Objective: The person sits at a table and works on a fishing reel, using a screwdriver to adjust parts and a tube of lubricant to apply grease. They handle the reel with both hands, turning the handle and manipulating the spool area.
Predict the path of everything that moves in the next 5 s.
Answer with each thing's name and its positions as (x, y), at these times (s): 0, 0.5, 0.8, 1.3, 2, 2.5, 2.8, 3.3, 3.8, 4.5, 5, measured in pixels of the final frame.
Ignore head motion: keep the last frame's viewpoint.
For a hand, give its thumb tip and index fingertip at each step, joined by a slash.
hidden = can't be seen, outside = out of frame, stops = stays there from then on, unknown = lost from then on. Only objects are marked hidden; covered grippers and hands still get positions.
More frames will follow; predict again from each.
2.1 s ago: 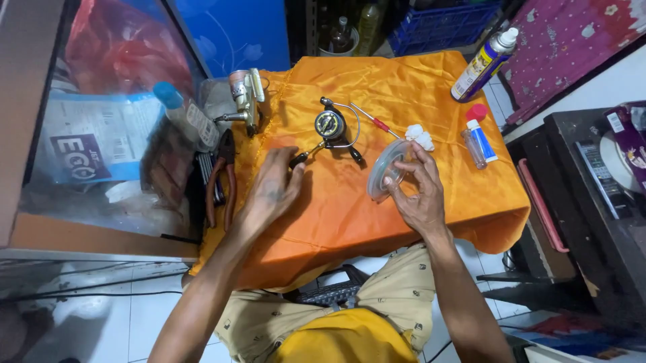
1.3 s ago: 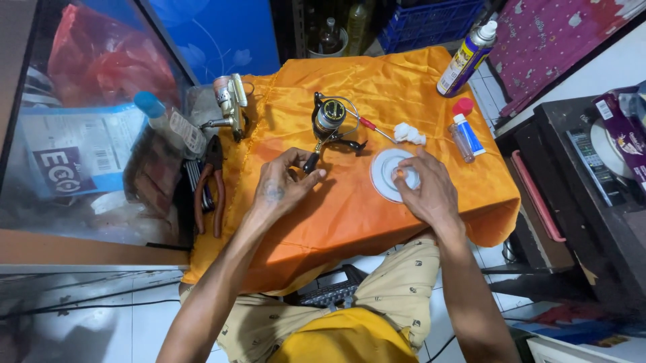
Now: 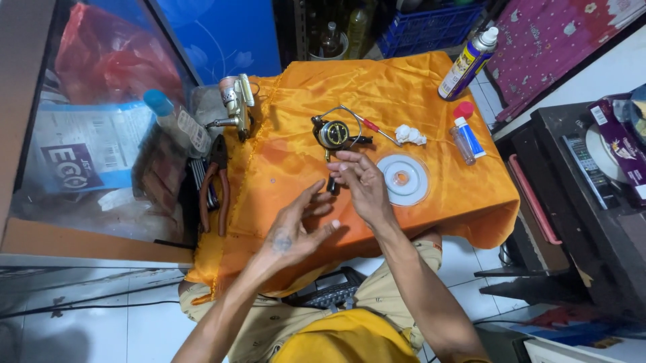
black and gold fishing reel: (334, 135) (334, 135) (333, 138) (323, 117) (330, 132) (319, 123) (314, 126) (313, 132) (312, 131) (308, 126) (302, 122)
left hand: (338, 227)/(323, 180) (329, 167)/(322, 106) (343, 160)/(336, 132) (334, 135)/(329, 101) (342, 151)/(328, 124) (334, 143)/(320, 114) (325, 143)/(309, 116) (332, 147)/(312, 119) (327, 147)/(310, 127) (323, 139)/(305, 122) (316, 132)/(298, 115)
right hand: (342, 166)/(340, 155) (349, 165)/(339, 159) (348, 167)/(338, 161) (349, 159)/(345, 153) (349, 118)/(344, 113) (347, 134)/(349, 138) (340, 145)/(339, 144) (328, 119)/(328, 119) (324, 112)/(323, 109) (323, 124)/(328, 127) (320, 116)/(319, 121)

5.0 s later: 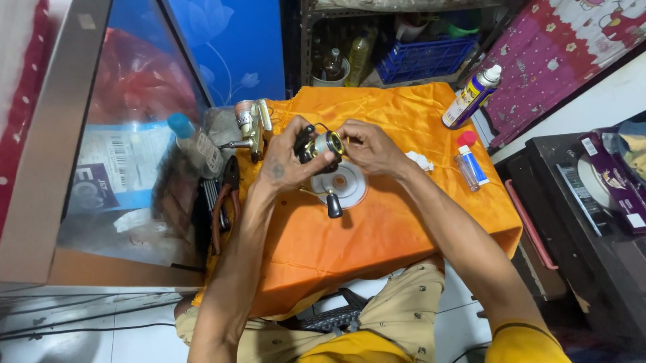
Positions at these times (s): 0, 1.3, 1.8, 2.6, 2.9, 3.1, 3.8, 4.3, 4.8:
black and gold fishing reel: (317, 146) (335, 163) (327, 154) (327, 154) (324, 154) (321, 151) (317, 143) stops
left hand: (330, 157)/(313, 139) (347, 181)/(329, 153) (338, 166)/(318, 146) (338, 169)/(317, 147) (335, 170)/(314, 148) (330, 164)/(311, 146) (327, 160)/(306, 138) stops
right hand: (335, 142)/(333, 146) (349, 144)/(346, 148) (351, 175)/(350, 177) (349, 169)/(350, 173) (343, 163)/(344, 164) (338, 143)/(339, 145) (336, 150)/(338, 155) (335, 136)/(336, 138) (338, 159)/(343, 162)

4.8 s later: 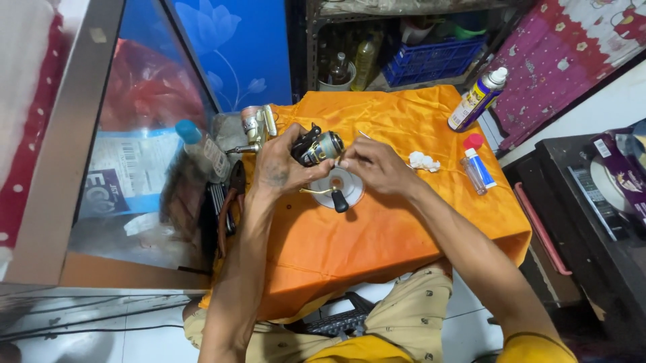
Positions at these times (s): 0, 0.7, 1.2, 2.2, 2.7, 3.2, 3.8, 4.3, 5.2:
black and gold fishing reel: (317, 147) (328, 163) (322, 164) (321, 159) (314, 151) (321, 162) (319, 165) (310, 155) (313, 157)
left hand: (330, 164)/(309, 143) (338, 182)/(322, 157) (332, 185)/(316, 161) (333, 179)/(315, 155) (327, 170)/(304, 149) (332, 181)/(314, 155) (335, 184)/(316, 159) (324, 174)/(303, 152) (328, 173)/(307, 153)
right hand: (340, 163)/(345, 166) (344, 145)/(342, 151) (342, 166)/(337, 168) (331, 135)/(330, 140) (341, 169)/(337, 169) (332, 143)/(329, 146) (335, 153)/(331, 158) (338, 186)/(335, 187) (337, 183)/(340, 183)

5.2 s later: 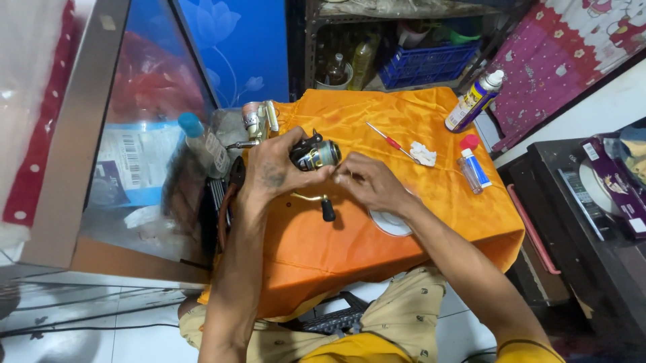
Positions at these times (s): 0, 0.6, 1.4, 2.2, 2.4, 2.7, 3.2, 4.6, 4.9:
right hand: (337, 180)/(340, 181) (328, 141)/(325, 143) (328, 140)/(325, 142) (335, 141)/(331, 144) (334, 146)/(333, 149) (336, 179)/(333, 182) (328, 141)/(327, 145) (333, 161)/(330, 162) (326, 136)/(323, 139)

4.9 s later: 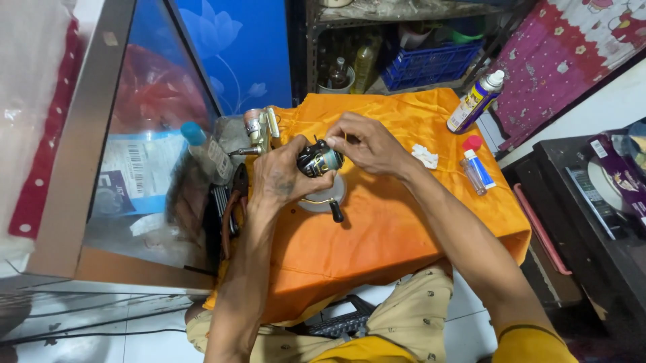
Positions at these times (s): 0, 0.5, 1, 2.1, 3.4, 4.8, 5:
right hand: (326, 140)/(324, 143) (339, 160)/(339, 164) (332, 147)/(328, 150) (337, 169)/(333, 173) (335, 161)/(336, 166) (339, 154)/(338, 156) (344, 181)/(344, 183)

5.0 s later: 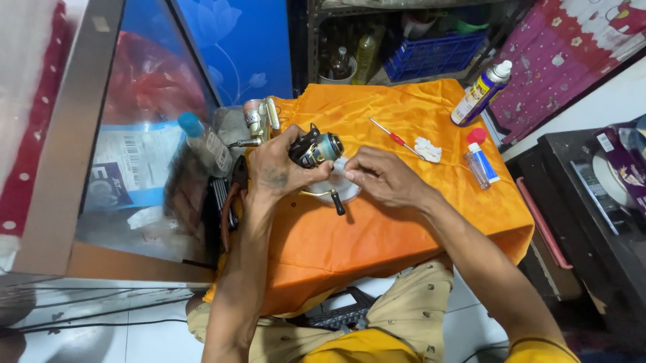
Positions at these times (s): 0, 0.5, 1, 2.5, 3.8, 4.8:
black and gold fishing reel: (316, 149) (329, 164) (346, 170) (343, 186) (347, 189) (342, 193)
left hand: (329, 165)/(304, 146) (339, 180)/(321, 156) (358, 186)/(344, 150) (305, 204)/(305, 201) (303, 205)/(304, 199) unknown
right hand: (346, 175)/(345, 176) (339, 142)/(340, 145) (360, 141)/(356, 144) (363, 161)/(359, 165) (366, 166)/(362, 170) (364, 167)/(365, 172)

